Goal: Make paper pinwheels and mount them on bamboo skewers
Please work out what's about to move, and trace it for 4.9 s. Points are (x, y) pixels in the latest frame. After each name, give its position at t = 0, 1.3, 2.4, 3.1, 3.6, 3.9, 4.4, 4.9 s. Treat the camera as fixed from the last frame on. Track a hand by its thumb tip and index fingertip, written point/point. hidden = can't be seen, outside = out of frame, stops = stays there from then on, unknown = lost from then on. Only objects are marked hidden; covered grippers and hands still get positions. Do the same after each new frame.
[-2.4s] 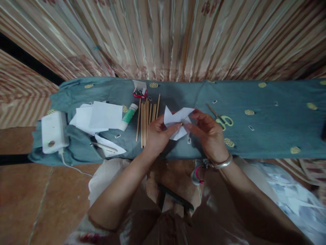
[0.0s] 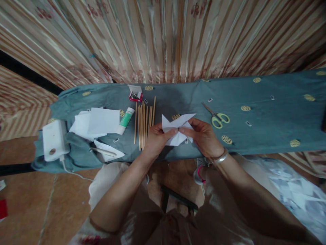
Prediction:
white paper pinwheel: (178, 129) (183, 126) (201, 135) (212, 137) (214, 137) stops
bamboo skewer: (154, 113) (153, 111) (185, 135) (194, 143) (192, 146) (193, 145) (192, 148) (193, 148)
left hand: (181, 130)/(176, 128) (155, 113)/(156, 105) (192, 131)/(188, 130) (201, 139)/(194, 147) (201, 143)/(193, 146) (200, 141)/(193, 143) stops
right hand: (180, 130)/(181, 126) (185, 127)/(187, 124) (206, 140)/(209, 134) (223, 141)/(226, 133) (224, 139)/(231, 133) (225, 139)/(229, 131) stops

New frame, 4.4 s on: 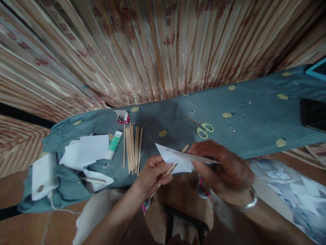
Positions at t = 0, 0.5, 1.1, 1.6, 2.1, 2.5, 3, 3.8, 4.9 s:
white paper pinwheel: (182, 159) (183, 159) (182, 147) (171, 161) (167, 171) stops
bamboo skewer: (170, 171) (170, 171) (166, 167) (163, 199) (165, 209) (167, 210) (167, 209) (169, 204) (160, 208)
left hand: (175, 165)/(176, 165) (175, 165)/(175, 165) (174, 158)/(172, 163) (169, 178)/(170, 176) (168, 187)/(168, 187) (169, 188)/(169, 185) (171, 189)/(170, 186) (170, 187)/(172, 187) (164, 186)/(167, 187)
right hand: (195, 159)/(191, 152) (195, 160)/(191, 154) (184, 148)/(189, 144) (170, 164)/(172, 154) (168, 170)/(167, 162) (168, 168)/(167, 162) (167, 171)/(168, 163) (167, 168)/(167, 164) (168, 168)/(167, 165)

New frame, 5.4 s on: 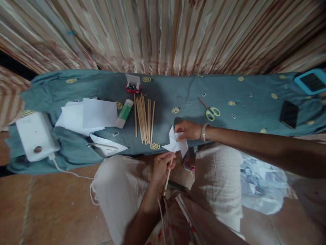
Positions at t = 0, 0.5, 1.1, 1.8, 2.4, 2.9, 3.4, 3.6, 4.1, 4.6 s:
white paper pinwheel: (176, 142) (181, 142) (176, 105) (174, 89) (183, 83) (185, 85) (192, 91) (190, 89) (188, 85) (189, 86)
bamboo skewer: (170, 169) (173, 171) (174, 142) (171, 120) (179, 113) (179, 115) (183, 118) (183, 117) (182, 114) (181, 115)
left hand: (177, 154)/(175, 155) (180, 157)/(178, 155) (179, 124)/(176, 123) (178, 104)/(173, 104) (182, 112)/(177, 114) (184, 112)/(178, 115) (189, 116)/(183, 119) (188, 115)/(181, 117) stops
right hand: (177, 141)/(176, 138) (175, 135)/(179, 133) (201, 111)/(194, 115) (168, 124)/(170, 130) (176, 117)/(178, 123) (204, 97)/(195, 109) (209, 92)/(204, 99) (205, 95)/(202, 101) (199, 99)/(195, 105) (196, 100)/(192, 109)

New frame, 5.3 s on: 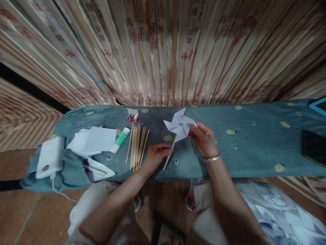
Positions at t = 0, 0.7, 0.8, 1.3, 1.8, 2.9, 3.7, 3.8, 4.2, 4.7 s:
right hand: (191, 126)/(190, 125) (184, 130)/(185, 130) (181, 132)/(182, 132) (199, 124)/(196, 132) (200, 123)/(200, 123) (191, 128)/(193, 127) (186, 131)/(188, 136) (185, 131)/(188, 137) (181, 134)/(184, 139) (174, 137)/(175, 142)

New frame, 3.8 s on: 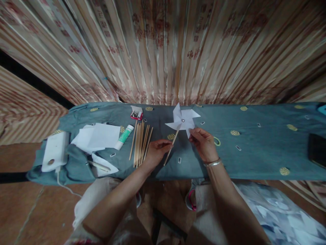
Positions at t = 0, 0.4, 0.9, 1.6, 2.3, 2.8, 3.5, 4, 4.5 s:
white paper pinwheel: (183, 120) (183, 120) (183, 121) (180, 119) (182, 121) (180, 120) (182, 123) (180, 120) (177, 117)
right hand: (190, 131)/(192, 136) (186, 133)/(188, 138) (179, 136)/(180, 141) (192, 128)/(191, 130) (189, 131)/(188, 134) (193, 129)/(188, 139) (195, 126)/(195, 128) (187, 131)/(187, 134) (175, 142)/(175, 148)

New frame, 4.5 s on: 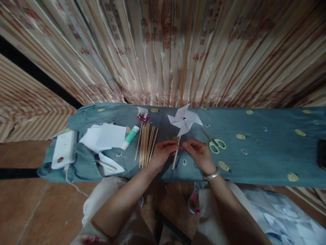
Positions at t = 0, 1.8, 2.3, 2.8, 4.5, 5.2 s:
white paper pinwheel: (184, 118) (262, 113) (256, 114) (245, 114) stops
bamboo skewer: (178, 146) (272, 133) (266, 131) (253, 126) hidden hidden
left hand: (182, 146)/(178, 145) (180, 147)/(178, 145) (181, 149)/(180, 147) (181, 151)/(180, 150) (93, 139)/(96, 140) unknown
right hand: (183, 144)/(182, 150) (270, 120)/(279, 135) unknown

